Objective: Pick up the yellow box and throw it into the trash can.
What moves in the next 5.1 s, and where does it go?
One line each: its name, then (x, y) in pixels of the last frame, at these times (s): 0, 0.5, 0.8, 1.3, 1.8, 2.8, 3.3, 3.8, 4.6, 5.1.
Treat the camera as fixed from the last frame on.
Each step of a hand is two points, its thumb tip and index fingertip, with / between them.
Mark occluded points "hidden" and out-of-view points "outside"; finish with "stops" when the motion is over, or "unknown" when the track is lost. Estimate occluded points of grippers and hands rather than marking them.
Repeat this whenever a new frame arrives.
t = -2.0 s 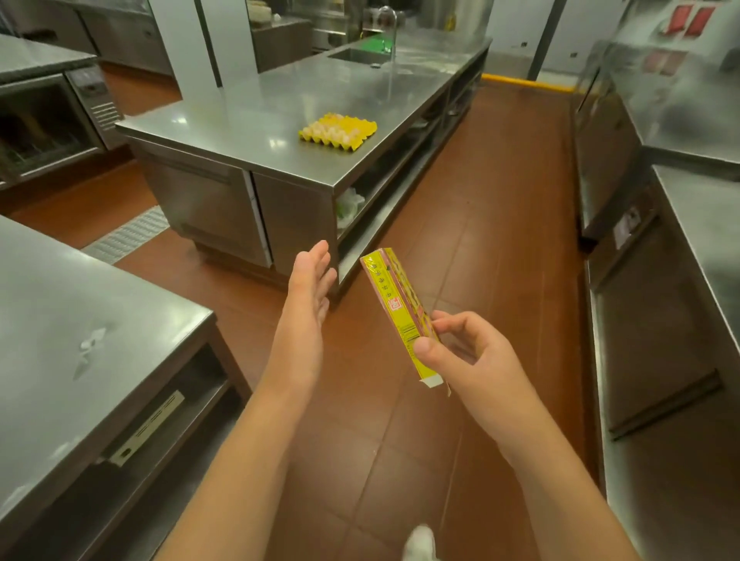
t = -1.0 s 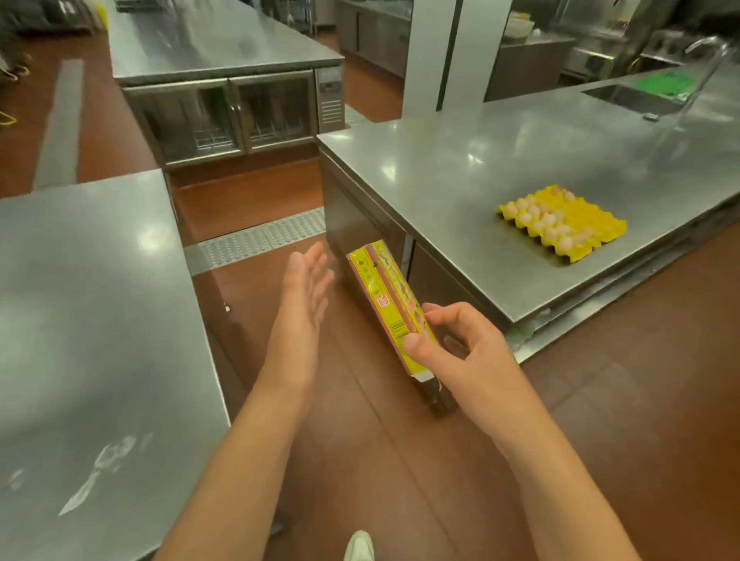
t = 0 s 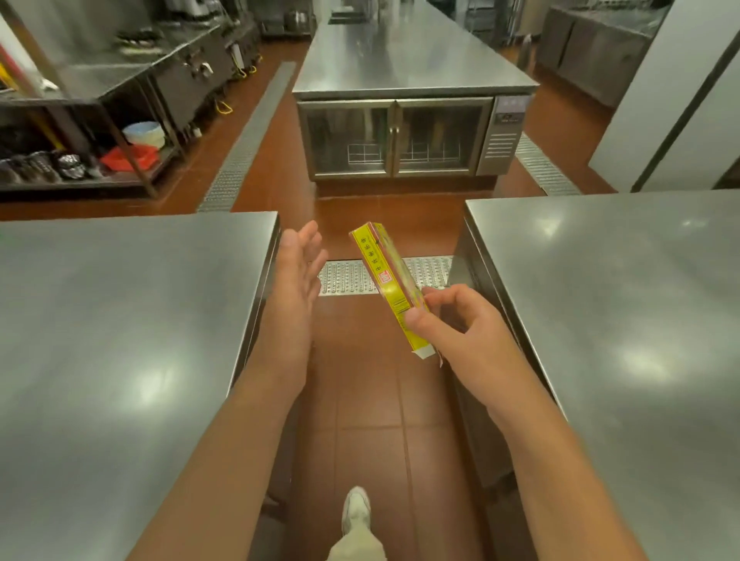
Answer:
yellow cardboard box: (393, 288) (360, 182) (354, 151) (331, 117) (335, 88) (191, 100) (139, 126) (130, 178) (174, 280) (192, 286)
left hand: (288, 235)/(315, 216) (284, 124)/(305, 128) (293, 99)/(305, 107) (289, 70)/(295, 81) (297, 47)/(304, 56) (161, 71)/(155, 82) (113, 93)/(106, 108) (88, 149)/(91, 149) (111, 240)/(111, 240) (120, 244)/(119, 248)
right hand: (402, 311)/(415, 305) (352, 169)/(365, 180) (350, 131)/(359, 145) (335, 96)/(339, 103) (334, 67)/(339, 74) (199, 72)/(200, 85) (143, 98)/(148, 108) (125, 153)/(129, 158) (166, 267)/(175, 268) (176, 273)/(188, 274)

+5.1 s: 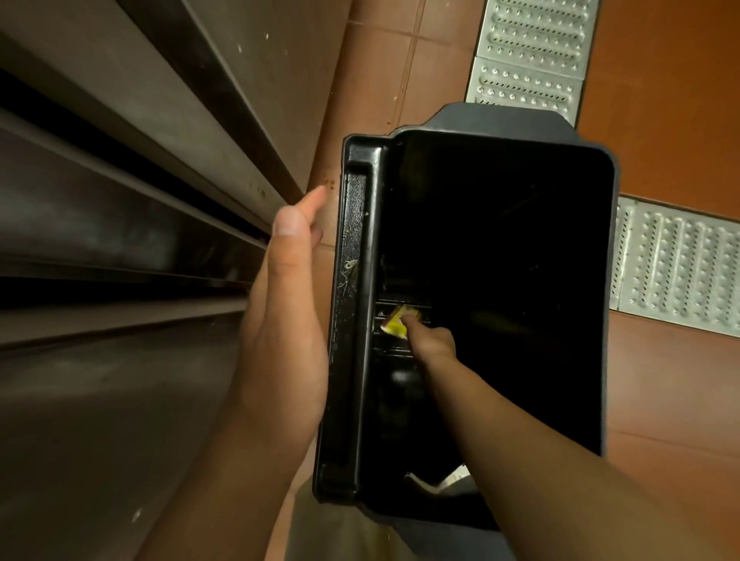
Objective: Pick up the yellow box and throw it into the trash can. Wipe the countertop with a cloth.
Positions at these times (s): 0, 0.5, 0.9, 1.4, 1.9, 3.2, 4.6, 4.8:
left hand: (279, 220)/(340, 179) (189, 104)/(293, 129) unknown
right hand: (405, 310)/(413, 334) (429, 266)/(401, 289) unknown

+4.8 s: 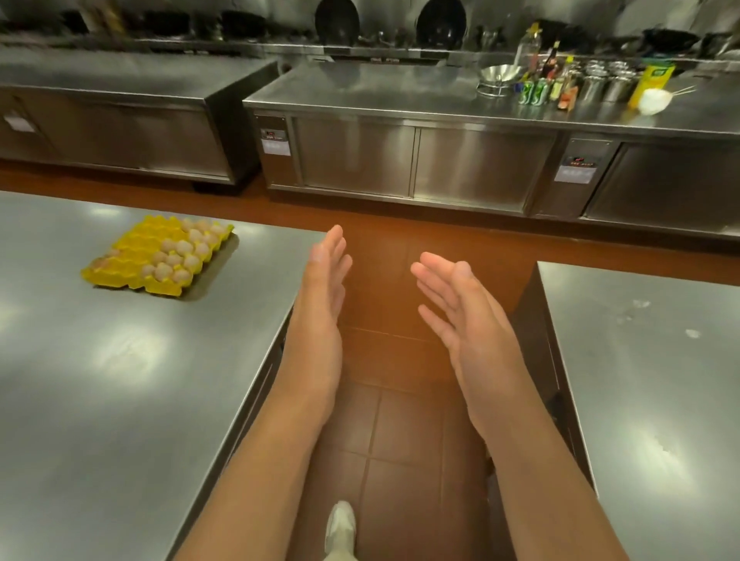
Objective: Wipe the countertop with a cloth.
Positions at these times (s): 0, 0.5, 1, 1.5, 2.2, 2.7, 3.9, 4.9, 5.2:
left hand: (321, 249)/(341, 219) (346, 133)/(359, 122) (403, 86)/(409, 87) (396, 54)/(402, 58) (391, 26)/(395, 26) (330, 25)/(327, 30) (386, 3)/(391, 8) (529, 10)/(543, 17) (557, 10)/(571, 16)
right hand: (457, 265)/(420, 248) (425, 132)/(409, 144) (460, 80)/(444, 98) (447, 52)/(436, 64) (430, 29)/(420, 38) (363, 18)/(350, 30) (413, 8)/(411, 11) (543, 15)/(548, 19) (570, 18)/(574, 22)

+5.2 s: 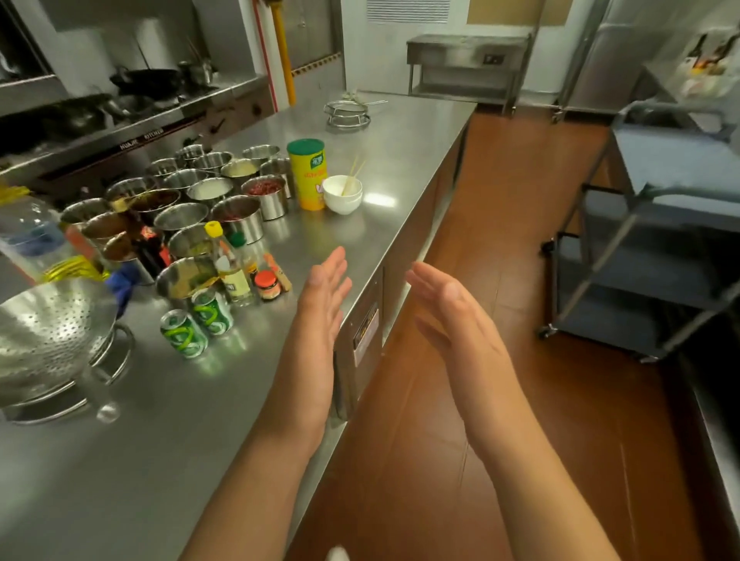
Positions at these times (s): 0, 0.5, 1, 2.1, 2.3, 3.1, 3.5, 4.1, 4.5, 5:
left hand: (317, 267)/(345, 237) (397, 121)/(412, 124) (478, 74)/(483, 79) (500, 47)/(506, 53) (508, 36)/(512, 41) (517, 27)/(523, 32) (527, 23)/(527, 29) (489, 21)/(485, 28) (497, 17)/(493, 24) (503, 8)/(499, 13)
right hand: (446, 284)/(412, 261) (472, 138)/(466, 139) (531, 81)/(522, 90) (533, 50)/(527, 58) (537, 38)/(529, 47) (538, 30)/(537, 35) (542, 25)/(539, 28) (501, 20)/(494, 28) (510, 20)/(503, 25) (517, 9)/(510, 14)

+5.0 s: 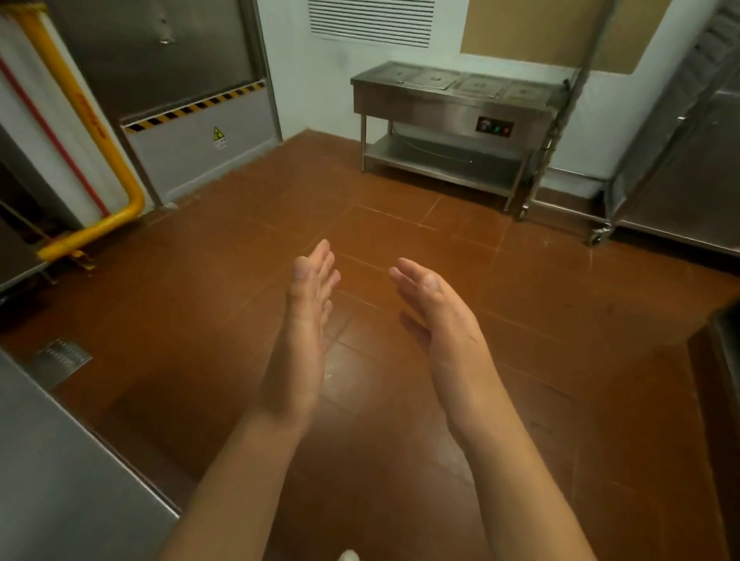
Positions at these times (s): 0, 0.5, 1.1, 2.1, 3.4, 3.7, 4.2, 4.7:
left hand: (306, 259)/(331, 232) (321, 128)/(337, 131) (274, 68)/(281, 79) (86, 41)/(89, 50) outside outside outside outside
right hand: (426, 275)/(398, 252) (418, 127)/(401, 130) (345, 71)/(333, 78) (148, 36)/(142, 49) outside outside outside outside

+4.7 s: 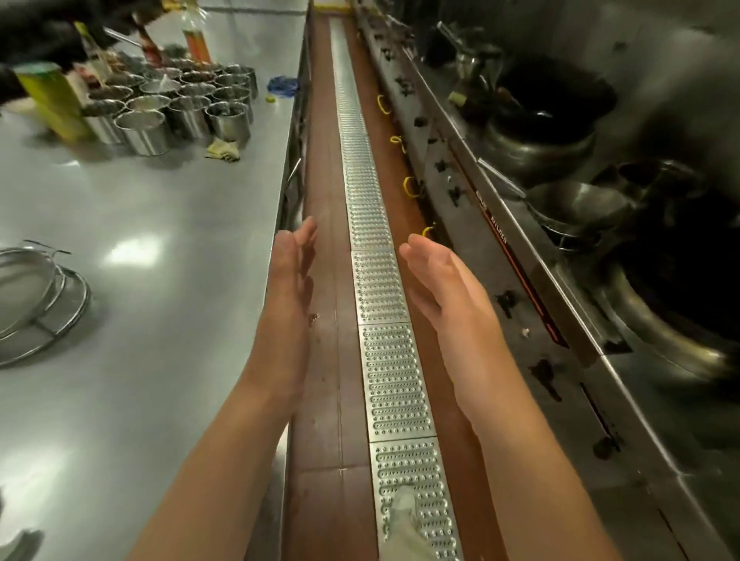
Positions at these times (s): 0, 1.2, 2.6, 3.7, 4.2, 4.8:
left hand: (291, 232)/(335, 219) (271, 43)/(279, 51) outside outside outside outside
right hand: (434, 245)/(405, 232) (319, 46)/(309, 57) outside outside outside outside

